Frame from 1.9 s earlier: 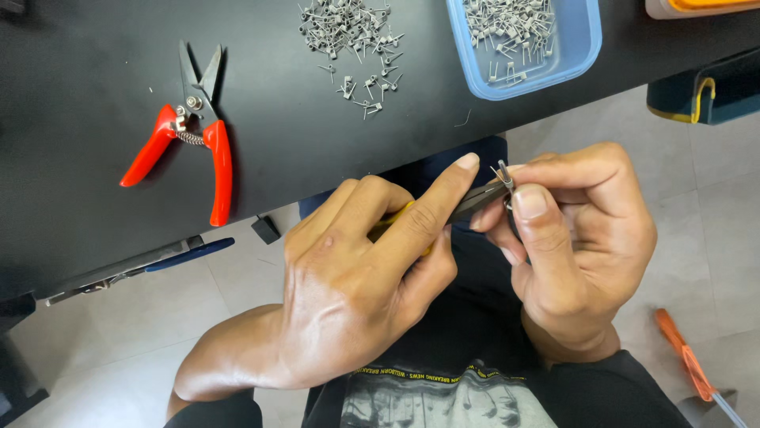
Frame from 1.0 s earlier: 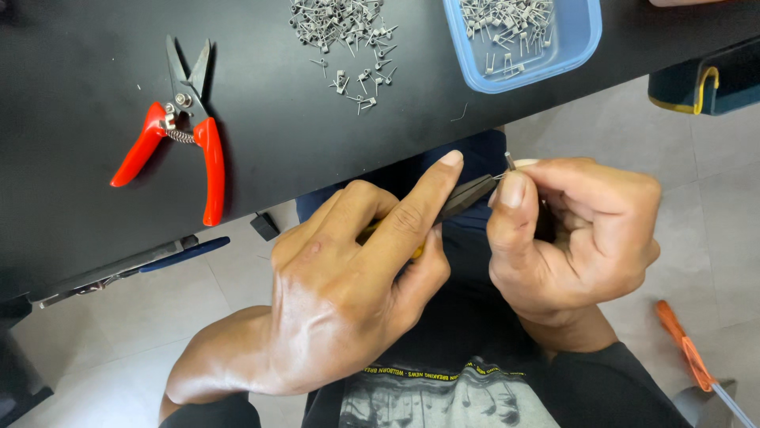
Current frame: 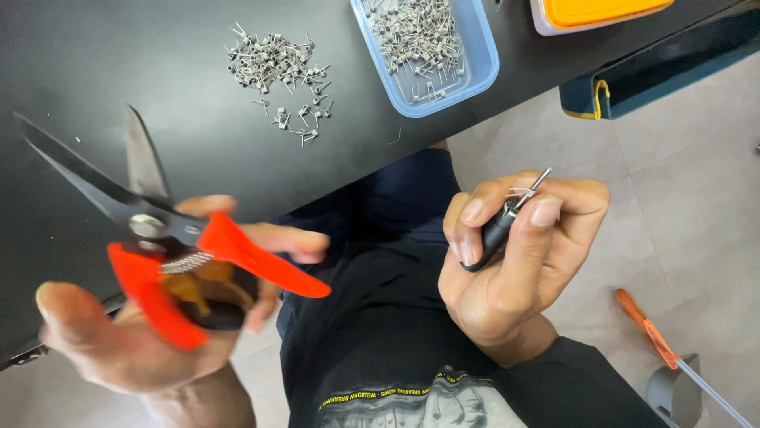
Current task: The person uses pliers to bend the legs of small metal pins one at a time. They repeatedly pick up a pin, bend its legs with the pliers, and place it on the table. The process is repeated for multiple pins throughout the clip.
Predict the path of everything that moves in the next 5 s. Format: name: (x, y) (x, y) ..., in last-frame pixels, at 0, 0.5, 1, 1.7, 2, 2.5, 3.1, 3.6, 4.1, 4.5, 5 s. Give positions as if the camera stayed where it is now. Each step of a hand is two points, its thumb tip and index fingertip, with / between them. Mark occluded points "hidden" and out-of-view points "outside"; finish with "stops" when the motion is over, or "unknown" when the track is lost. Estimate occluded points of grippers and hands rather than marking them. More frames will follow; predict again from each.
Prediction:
yellow-handled pliers: (196, 291) (429, 248) (412, 246) (137, 226) (273, 148) (275, 187) (242, 180) (232, 245) (306, 228) (319, 243) (320, 263)
red-handled snips: (172, 244) (467, 244) (475, 240) (115, 170) stops
black-handled metal rod tool: (499, 227) (528, 212) (497, 202) (468, 193) (404, 185) (354, 185) (331, 193) (347, 233) (389, 201) (403, 212) (412, 241)
small coiled metal pin: (526, 193) (555, 182) hidden hidden hidden hidden hidden hidden hidden hidden hidden
small coiled metal pin: hidden hidden hidden hidden hidden hidden hidden (306, 214) (352, 181) (366, 187) (386, 216)
left hand: (50, 295)/(230, 204) (477, 295)/(454, 208) (482, 288)/(463, 211) (195, 183)/(124, 174) (265, 159)/(270, 110) (266, 184)/(263, 170) (234, 180)/(233, 164) (288, 224)/(296, 214) (304, 229)/(310, 181) (318, 240)/(321, 196) (328, 254)/(339, 211)
right hand: (544, 201)/(529, 205) (548, 199)/(538, 204) (548, 196)/(537, 197) (471, 153)/(474, 130) (398, 178)/(391, 151) (351, 186)/(337, 162) (329, 196)/(312, 176) (327, 217)/(319, 205) (359, 184)/(368, 170) (378, 194)/(389, 176) (401, 212)/(395, 216)

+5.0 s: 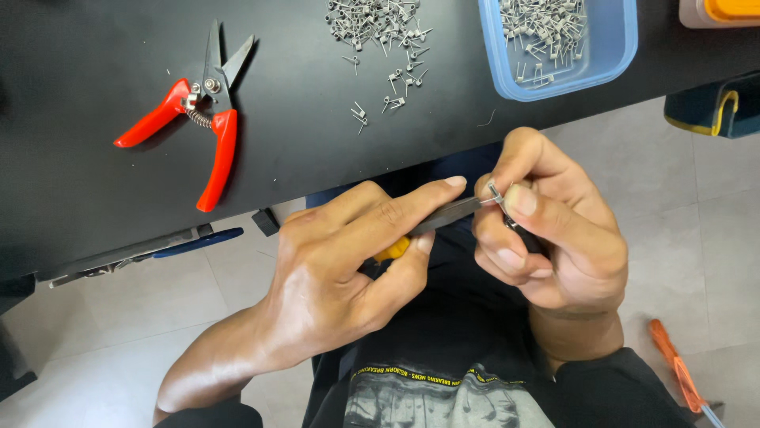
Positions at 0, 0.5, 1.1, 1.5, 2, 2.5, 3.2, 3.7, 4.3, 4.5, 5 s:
yellow-handled pliers: (413, 234) (427, 215) (426, 231) (429, 214) (321, 155) (336, 149) (392, 189) (421, 203) (419, 215) (418, 210) (441, 211)
black-handled metal rod tool: (520, 228) (509, 216) (529, 220) (528, 197) (567, 126) (431, 168) (496, 180) (510, 190) (515, 217) (512, 200) (517, 212)
small coiled metal pin: (496, 197) (501, 180) (516, 187) (512, 174) (564, 85) hidden hidden hidden hidden hidden hidden
small coiled metal pin: (359, 112) (359, 112) (359, 112) (359, 112) (359, 112) (391, 131) (462, 152) (477, 157) (493, 182) (506, 164) (509, 180)
left hand: (420, 226)/(448, 182) (416, 208)/(454, 174) (415, 218)/(457, 188) (406, 202)/(453, 163) (322, 145)/(337, 112) (372, 127)/(370, 137) (410, 183)/(418, 132) (415, 198)/(436, 147) (420, 203)/(451, 163) (422, 203)/(439, 156) (437, 199)/(474, 164)
right hand: (514, 195)/(506, 199) (521, 193)/(520, 180) (527, 174)/(510, 191) (519, 181)/(535, 172) (575, 107)/(570, 97) (426, 163)/(404, 131) (475, 156)/(468, 143) (485, 165)/(498, 148) (511, 182)/(505, 181) (526, 182)/(516, 161) (531, 191)/(526, 180)

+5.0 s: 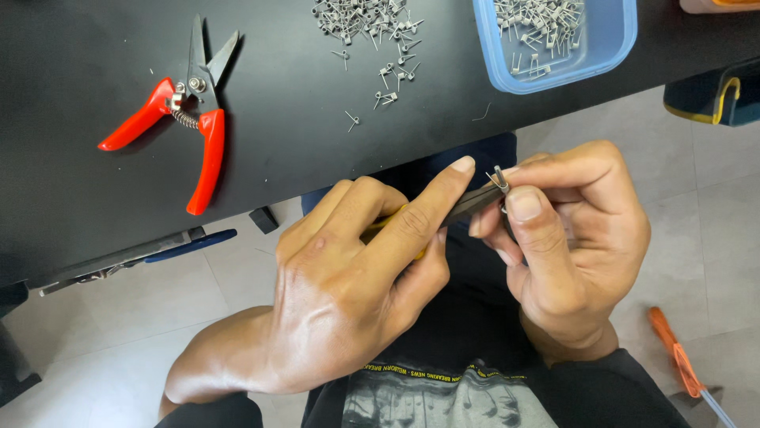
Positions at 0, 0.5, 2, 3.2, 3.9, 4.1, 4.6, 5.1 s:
yellow-handled pliers: (430, 218) (430, 226) (393, 209) (429, 216) (435, 217) (444, 213) (429, 232) (442, 218)
black-handled metal rod tool: (508, 216) (521, 224) (464, 202) (507, 196) (529, 216) (528, 219) (542, 220) (536, 197)
small coiled metal pin: (355, 120) (355, 120) (423, 151) (497, 165) (522, 177) (520, 181) (531, 183) (524, 174)
left hand: (426, 204)/(462, 169) (424, 211)/(456, 176) (425, 175)/(416, 150) (420, 202)/(448, 159) (432, 210)/(464, 175) (444, 200)/(480, 164) (429, 219)/(462, 182) (431, 206)/(467, 165)
right hand: (521, 195)/(517, 183) (523, 183)/(508, 190) (458, 175)/(435, 137) (511, 172)/(515, 160) (545, 190)/(541, 180) (543, 195)/(541, 186) (542, 172)/(522, 190) (533, 179)/(543, 173)

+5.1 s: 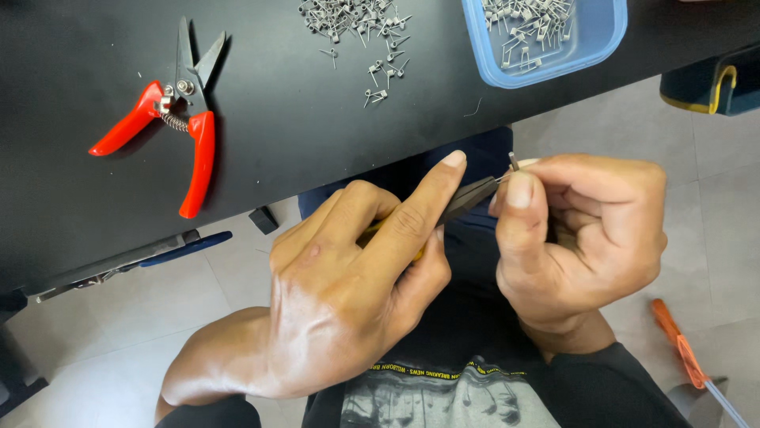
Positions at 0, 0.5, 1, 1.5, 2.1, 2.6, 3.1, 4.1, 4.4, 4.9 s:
yellow-handled pliers: (430, 219) (352, 123) (302, 143) (301, 136) (310, 180) (336, 196) (395, 198) (396, 222) (412, 214) (408, 232)
black-handled metal rod tool: (525, 195) (573, 111) (499, 130) (420, 157) (415, 185) (443, 191) (496, 180) (497, 202) (489, 209) (511, 216)
small coiled metal pin: hidden hidden hidden hidden (384, 172) (412, 173) (453, 149) (486, 162) (475, 173) (492, 181)
left hand: (419, 207)/(452, 164) (355, 119)/(373, 79) (295, 149)/(311, 120) (324, 115)/(316, 116) (366, 169)/(372, 170) (393, 180)/(393, 182) (393, 194)/(410, 140) (397, 215)/(418, 168) (411, 206)/(439, 162) (403, 221)/(438, 184)
right hand: (520, 178)/(533, 170) (583, 90)/(589, 45) (504, 122)/(491, 91) (420, 153)/(399, 131) (399, 176)/(407, 164) (429, 179)/(426, 156) (466, 157)/(472, 138) (511, 183)/(500, 161) (501, 184)/(497, 174) (503, 170)/(486, 190)

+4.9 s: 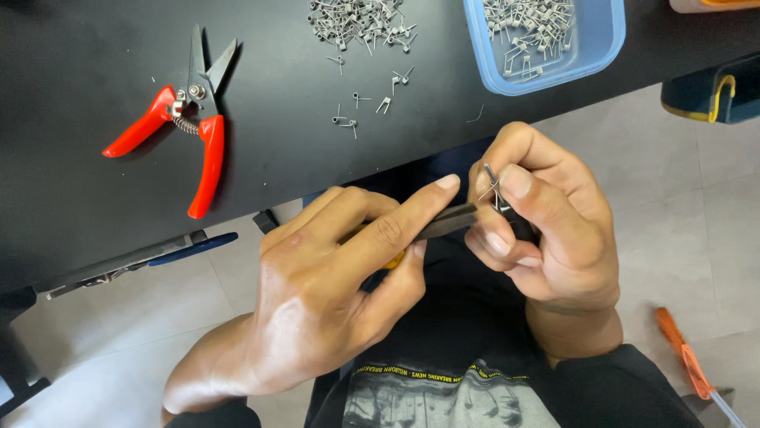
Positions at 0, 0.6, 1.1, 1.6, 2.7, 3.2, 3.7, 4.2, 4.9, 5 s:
yellow-handled pliers: (413, 234) (412, 222) (312, 142) (321, 171) (367, 199) (403, 210) (404, 233) (398, 224) (416, 238) (417, 235)
black-handled metal rod tool: (513, 220) (517, 202) (546, 116) (410, 180) (458, 199) (495, 194) (496, 229) (504, 210) (519, 223) (514, 223)
small coiled metal pin: (495, 185) (491, 174) (541, 72) hidden hidden hidden hidden hidden hidden hidden
small coiled metal pin: (337, 120) (337, 120) (337, 120) (384, 161) (432, 180) (457, 164) (477, 194) (495, 176) (507, 189) (501, 191)
left hand: (408, 224)/(443, 187) (407, 208)/(432, 164) (322, 130)/(330, 102) (373, 165)/(369, 162) (416, 198)/(396, 165) (402, 204)/(417, 155) (405, 221)/(428, 183) (389, 214)/(420, 178) (415, 225)/(447, 191) (411, 220)/(443, 189)
right hand: (506, 175)/(490, 194) (499, 178)/(522, 170) (552, 102)/(548, 80) (405, 172)/(405, 169) (442, 181)/(442, 164) (469, 173)/(482, 158) (493, 195)/(484, 192) (518, 187)/(508, 174) (517, 182)/(497, 196) (511, 178)/(492, 199)

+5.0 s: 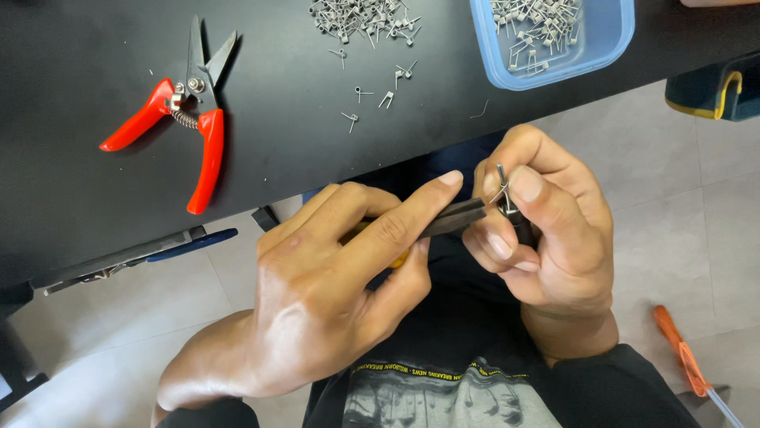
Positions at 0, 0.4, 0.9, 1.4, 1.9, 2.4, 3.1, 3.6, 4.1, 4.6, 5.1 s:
yellow-handled pliers: (418, 232) (424, 218) (325, 152) (348, 160) (387, 189) (413, 209) (410, 215) (436, 212) (430, 217) (429, 212) (340, 111)
black-handled metal rod tool: (517, 220) (522, 199) (553, 123) (449, 183) (498, 178) (507, 192) (513, 203) (514, 211) (526, 215) (536, 189) (529, 118)
small coiled metal pin: (503, 187) (504, 177) (549, 93) hidden hidden hidden hidden hidden hidden hidden hidden
small coiled metal pin: (353, 118) (353, 118) (374, 134) (399, 153) (453, 145) (473, 158) (506, 166) (506, 175) (513, 180) (526, 168) hidden
left hand: (412, 216)/(445, 185) (410, 198)/(447, 164) (334, 136)/(347, 104) (387, 152)/(387, 152) (398, 183)/(413, 130) (410, 203)/(428, 153) (419, 208)/(435, 159) (432, 197)/(468, 161) (429, 205)/(461, 169) (422, 198)/(456, 155) (350, 103)/(345, 91)
right hand: (514, 174)/(495, 195) (512, 188)/(529, 177) (564, 103)/(554, 106) (416, 169)/(424, 162) (465, 147)/(466, 137) (483, 166)/(494, 147) (526, 185)/(517, 164) (527, 186)/(522, 178) (526, 169)/(506, 185) (544, 163)/(548, 167) (536, 108)/(541, 53)

